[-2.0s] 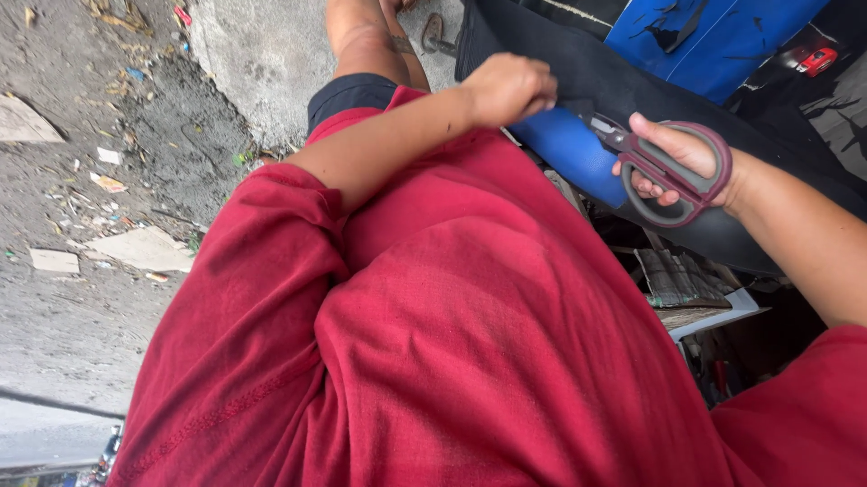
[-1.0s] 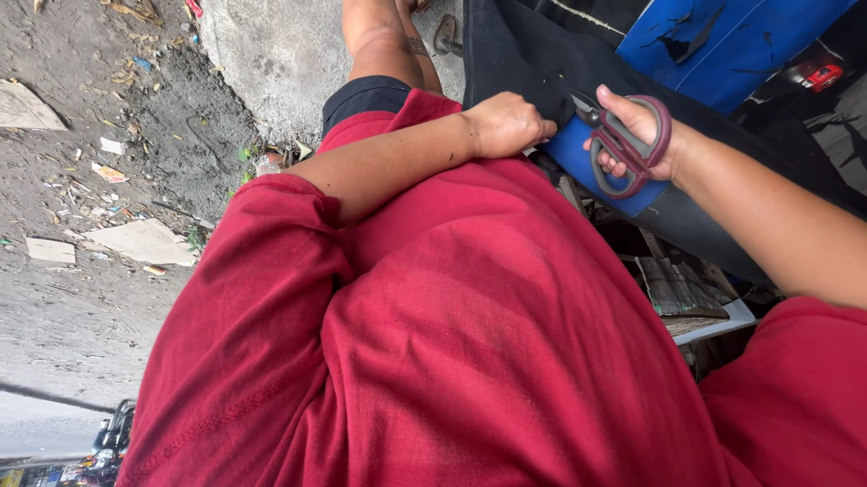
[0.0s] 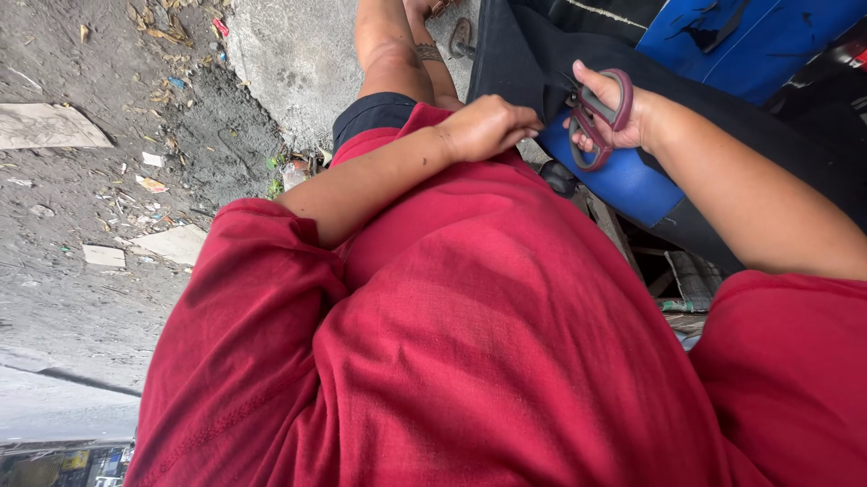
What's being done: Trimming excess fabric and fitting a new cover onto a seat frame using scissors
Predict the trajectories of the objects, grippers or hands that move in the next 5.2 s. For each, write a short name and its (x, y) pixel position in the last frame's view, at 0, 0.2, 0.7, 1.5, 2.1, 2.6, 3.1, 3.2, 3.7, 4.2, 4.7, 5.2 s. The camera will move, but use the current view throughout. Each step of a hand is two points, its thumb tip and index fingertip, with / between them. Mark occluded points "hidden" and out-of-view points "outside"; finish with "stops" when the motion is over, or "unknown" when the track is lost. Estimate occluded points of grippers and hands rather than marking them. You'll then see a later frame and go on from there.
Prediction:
scissors with maroon and grey handles: (591, 115) (582, 106) (568, 91) (544, 73) (518, 73) (505, 80) (492, 87) (487, 86) (481, 62) (569, 233) (557, 295) (522, 291)
long strip of black fabric: (508, 65) (500, 52) (489, 45) (462, 39) (437, 38) (436, 25) (440, 15) (438, 11) outside outside stops
left hand: (530, 132)/(538, 130) (512, 103)/(515, 104) (492, 86)/(488, 92) (449, 70)/(448, 73) (409, 96)/(411, 101) (391, 94)/(393, 99) (376, 101)/(381, 100) (367, 101)/(371, 99) (378, 36)/(384, 31) (634, 64)/(645, 82) (591, 171)/(596, 172) (623, 192)/(630, 186)
right hand: (574, 62)/(561, 114) (566, 58)/(559, 120) (553, 41)/(545, 95) (528, 23)/(522, 70) (503, 26)/(506, 78) (493, 30)/(494, 81) (481, 41)/(487, 74) (481, 40)/(485, 73) (479, 23)/(472, 54) (570, 241)/(559, 228) (564, 291)/(557, 276) (533, 274)/(530, 287)

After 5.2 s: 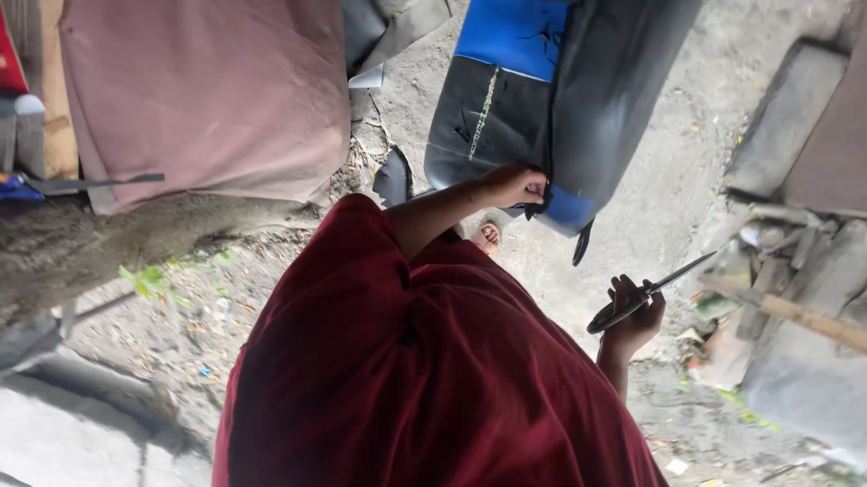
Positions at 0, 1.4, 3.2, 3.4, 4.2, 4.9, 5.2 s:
scissors with maroon and grey handles: (643, 294) (596, 219) (521, 243) (511, 238) (521, 218) stops
left hand: (544, 205)/(543, 197) (604, 69)/(652, 44) (487, 151)/(489, 155) (517, 178)/(511, 179) (521, 190)/(524, 188) (522, 195)/(525, 191) (524, 200)/(526, 193)
right hand: (618, 283)/(647, 281) (592, 199)/(615, 219) (524, 230)/(531, 244) (511, 226)/(524, 239) (515, 205)/(529, 223) (515, 202)/(528, 225) (513, 213)/(526, 230)

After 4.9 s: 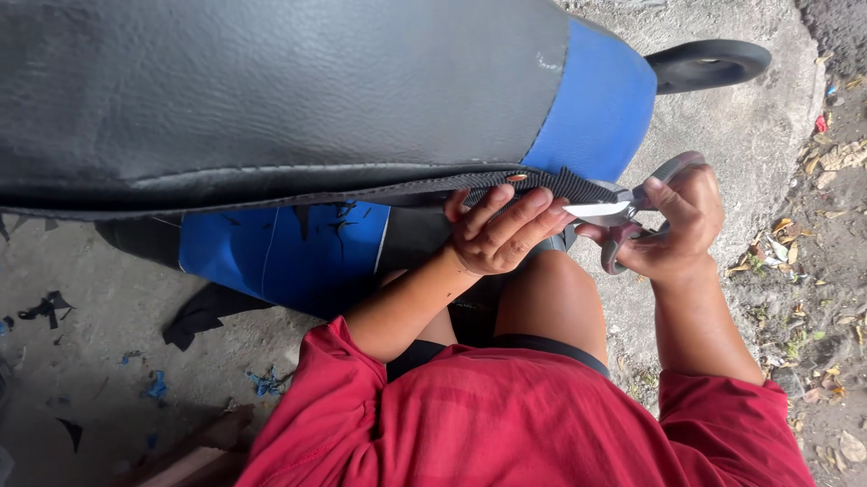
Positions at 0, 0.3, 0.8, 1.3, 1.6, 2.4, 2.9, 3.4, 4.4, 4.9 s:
scissors with maroon and grey handles: (634, 206) (650, 211) (656, 207) (635, 206) (761, 202) (595, 200) (591, 241) (685, 241) hidden hidden
left hand: (568, 217)/(561, 208) (579, 210)/(566, 205) (585, 207)/(571, 202) (576, 210)/(564, 206) (569, 241)/(568, 244) (548, 215)/(553, 209) (541, 220)/(525, 210) (554, 221)/(544, 212) (595, 226)/(596, 220) (600, 225)/(602, 222)
right hand: (589, 231)/(653, 189) (618, 232)/(673, 191) (622, 227)/(683, 185) (607, 233)/(664, 179) (688, 224)/(755, 181) (572, 202)/(601, 180) (585, 250)/(590, 222) (676, 257)/(677, 228) unknown

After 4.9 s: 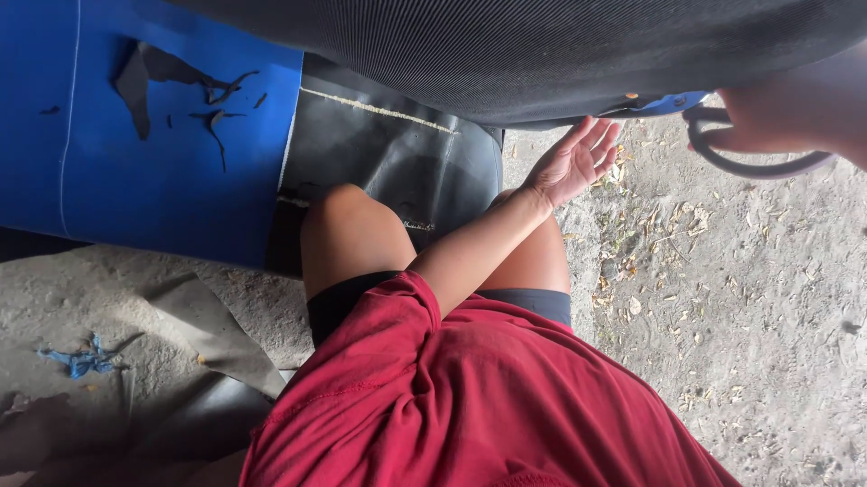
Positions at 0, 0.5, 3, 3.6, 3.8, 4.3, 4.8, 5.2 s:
scissors with maroon and grey handles: hidden (715, 123) (635, 146) (605, 145) (599, 147) (591, 144) (589, 143) (581, 142)
left hand: (594, 120)/(593, 119) (601, 125)/(609, 120) (612, 131)/(613, 130) (607, 155)/(610, 149) (614, 167)/(617, 156) (601, 160)/(607, 147) (620, 180)/(619, 171) (620, 180)/(623, 174)

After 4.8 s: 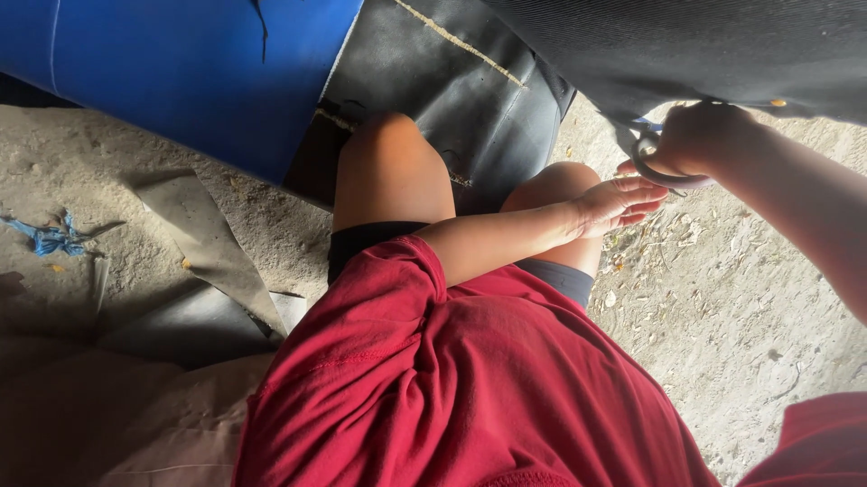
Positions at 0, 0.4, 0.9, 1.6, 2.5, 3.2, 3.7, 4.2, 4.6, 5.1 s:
scissors with maroon and grey handles: (653, 149) (643, 145) (632, 142) (617, 130) (643, 165) (689, 115) (643, 121) (680, 146) (694, 80) (691, 85)
left hand: (663, 192)/(664, 183) (662, 192)/(666, 186) (668, 190)/(672, 183) (674, 186)/(672, 183) (566, 82)/(564, 91) (594, 2)/(599, 7) (567, 14)/(563, 24) (545, 29)/(553, 38) (535, 46)/(539, 48) (667, 60)/(699, 65)
right hand: (630, 156)/(684, 142) (629, 155)/(675, 148) (609, 152)/(662, 132) (598, 143)/(646, 127) (630, 175)/(642, 177) (686, 93)/(668, 99) (650, 101)/(635, 99) (679, 120)/(704, 117) (662, 77)/(716, 67) (669, 76)/(708, 69)

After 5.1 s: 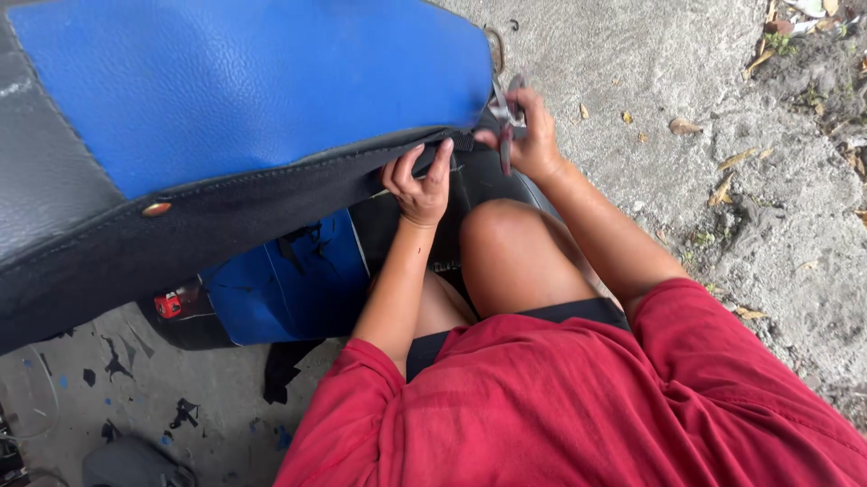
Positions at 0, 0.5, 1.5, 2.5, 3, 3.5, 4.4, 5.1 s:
scissors with maroon and grey handles: (505, 119) (478, 158) (477, 155) (474, 157) (472, 150) (470, 139) (526, 109) (514, 98)
right hand: (475, 139)/(505, 98) (454, 177)/(474, 134) (452, 171)/(476, 131) (451, 175)/(473, 136) (454, 159)/(476, 131) (450, 145)/(471, 117) (489, 121)/(511, 89) (482, 111)/(523, 79)

